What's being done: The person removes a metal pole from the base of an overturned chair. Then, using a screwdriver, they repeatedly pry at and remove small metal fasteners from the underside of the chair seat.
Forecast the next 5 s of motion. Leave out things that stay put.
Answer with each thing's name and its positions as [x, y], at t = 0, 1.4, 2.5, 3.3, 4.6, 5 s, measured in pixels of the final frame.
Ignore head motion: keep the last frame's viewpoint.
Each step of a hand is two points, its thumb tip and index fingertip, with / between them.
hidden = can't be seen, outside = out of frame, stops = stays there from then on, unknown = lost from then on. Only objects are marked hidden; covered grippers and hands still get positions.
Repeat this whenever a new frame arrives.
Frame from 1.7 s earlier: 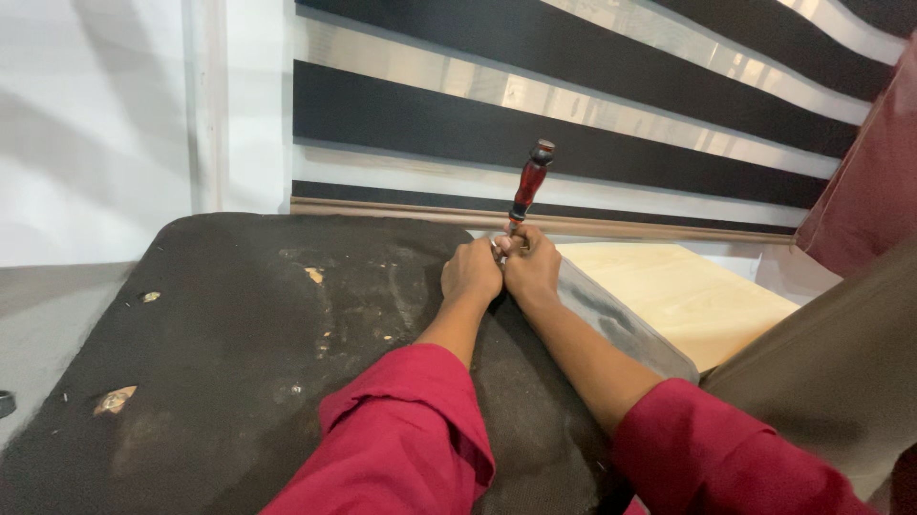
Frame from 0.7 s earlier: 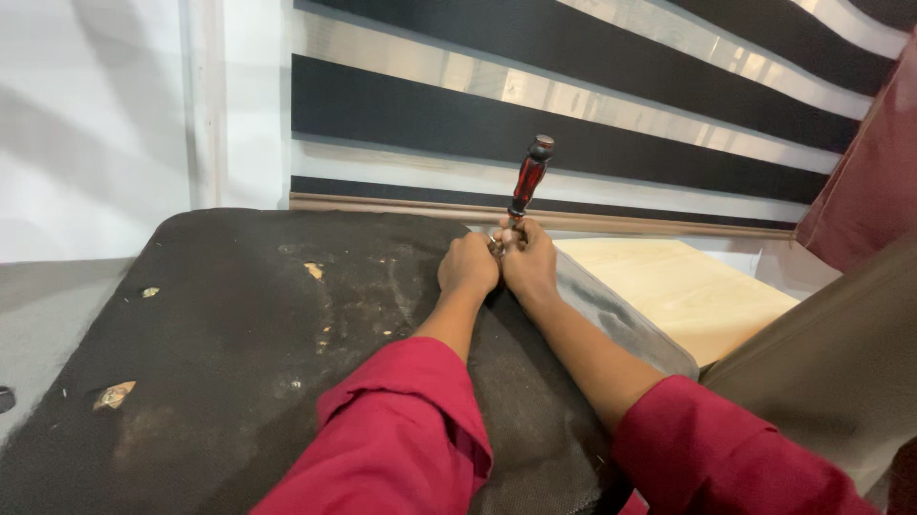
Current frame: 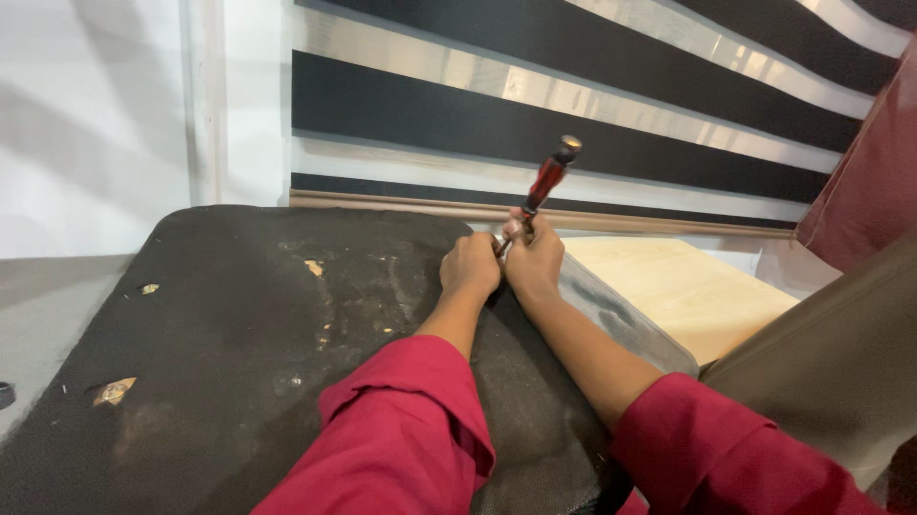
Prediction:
red and black screwdriver: [537, 196] [430, 220] [455, 218] [449, 215] [462, 220] [463, 221]
left hand: [496, 253]/[499, 251] [435, 187]/[432, 207] [467, 204]/[458, 220] [462, 205]/[450, 221] [476, 215]/[460, 225] [478, 216]/[461, 228]
right hand: [514, 224]/[515, 216] [484, 257]/[492, 260] [491, 260]/[501, 253] [493, 255]/[494, 256] [499, 255]/[500, 252] [488, 254]/[494, 244]

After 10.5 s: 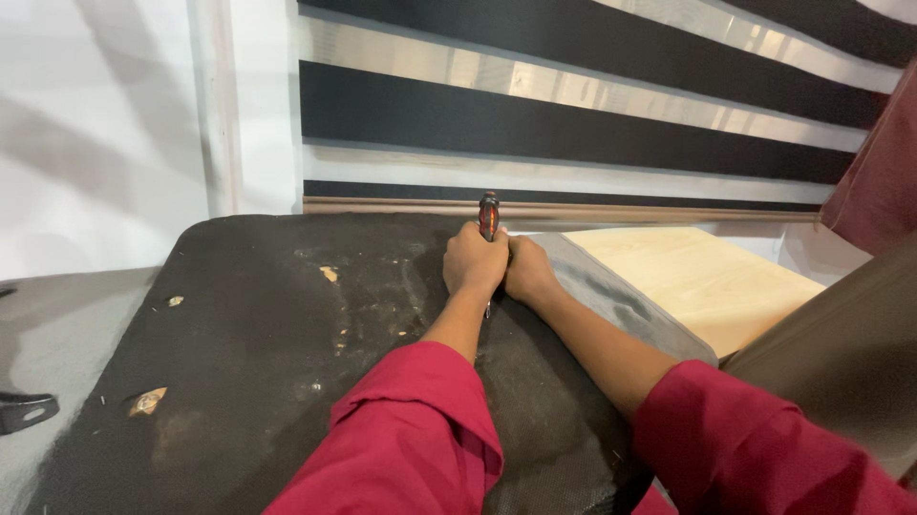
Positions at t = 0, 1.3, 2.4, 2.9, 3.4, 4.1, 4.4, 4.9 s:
red and black screwdriver: [489, 230] [507, 214] [601, 229] [603, 229] [610, 232] [596, 229] [605, 231] [597, 230]
left hand: [503, 229]/[487, 240] [520, 203]/[507, 219] [588, 240]/[603, 223] [593, 243]/[607, 226] [607, 256]/[603, 240] [594, 245]/[603, 240] [596, 245]/[610, 245] [587, 249]/[600, 245]
right hand: [490, 261]/[497, 251] [563, 273]/[558, 281] [576, 296]/[572, 288] [569, 293]/[565, 285] [570, 294]/[566, 294] [566, 296]/[562, 292] [570, 291]/[562, 288] [570, 289]/[562, 289]

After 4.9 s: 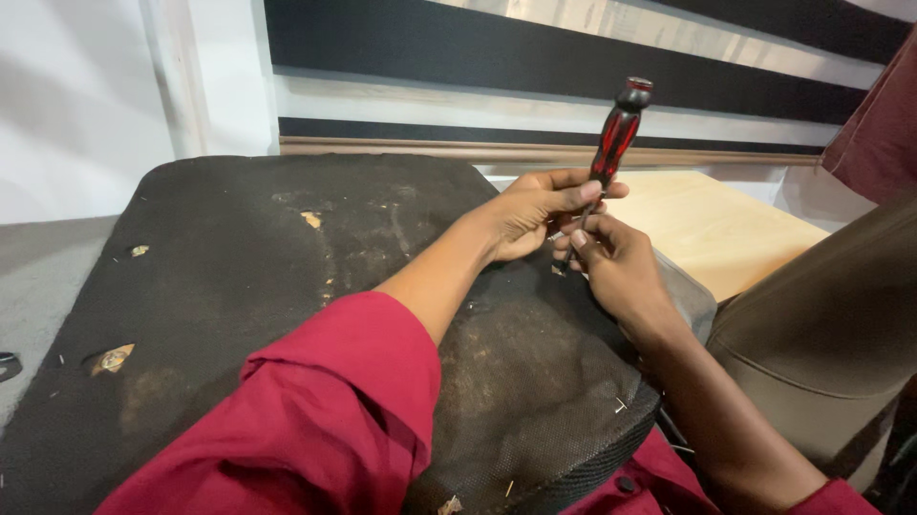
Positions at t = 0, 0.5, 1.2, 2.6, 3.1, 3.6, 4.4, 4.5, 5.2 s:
left hand: [592, 190]/[606, 185] [593, 182]/[605, 192] [603, 193]/[612, 191] [587, 179]/[606, 188] [578, 174]/[602, 180] [594, 179]/[606, 180] [594, 179]/[609, 186] [595, 193]/[608, 197] [589, 199]/[601, 199]

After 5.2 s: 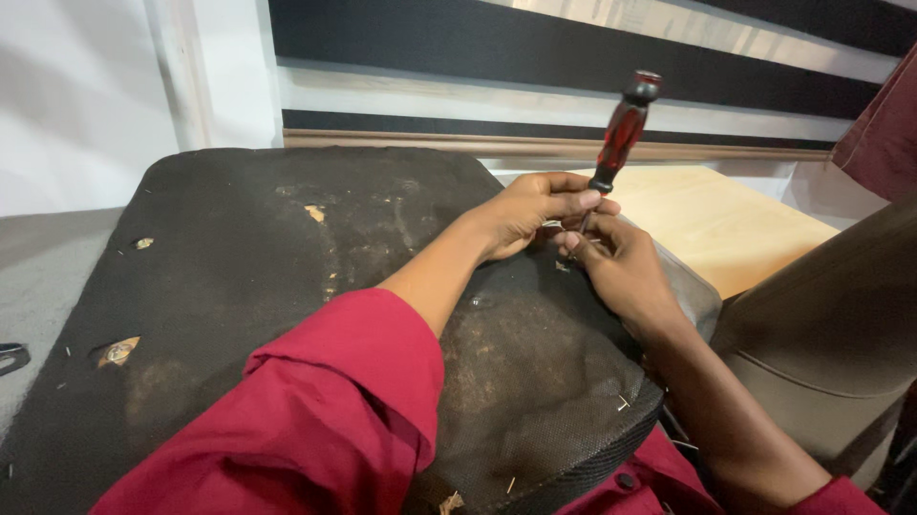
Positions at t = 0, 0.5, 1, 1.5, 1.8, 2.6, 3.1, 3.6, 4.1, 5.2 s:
red and black screwdriver: [608, 166] [585, 167] [597, 168] [603, 169] [590, 169] [597, 167] [605, 170] [596, 171] [592, 169] [613, 170]
left hand: [595, 193]/[607, 194] [600, 210]/[600, 209] [602, 212]/[608, 211] [599, 215]/[606, 211] [600, 214]/[600, 212] [598, 214]/[594, 211] [592, 216]/[595, 213] [605, 218]/[596, 218] [601, 213]/[591, 212] [601, 211]/[599, 198]

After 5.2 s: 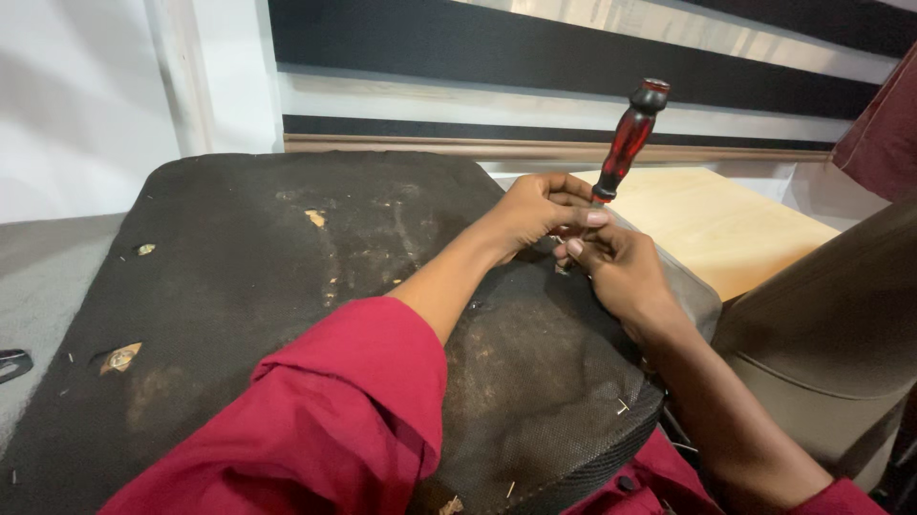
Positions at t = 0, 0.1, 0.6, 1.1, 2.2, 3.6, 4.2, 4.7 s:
red and black screwdriver: [610, 175] [611, 174] [583, 170] [588, 170] [581, 171] [585, 170] [591, 170] [601, 172]
left hand: [599, 216]/[597, 202] [592, 215]/[598, 204] [587, 210]/[597, 199] [583, 219]/[588, 202] [585, 217]/[581, 219] [588, 210]/[595, 218] stops

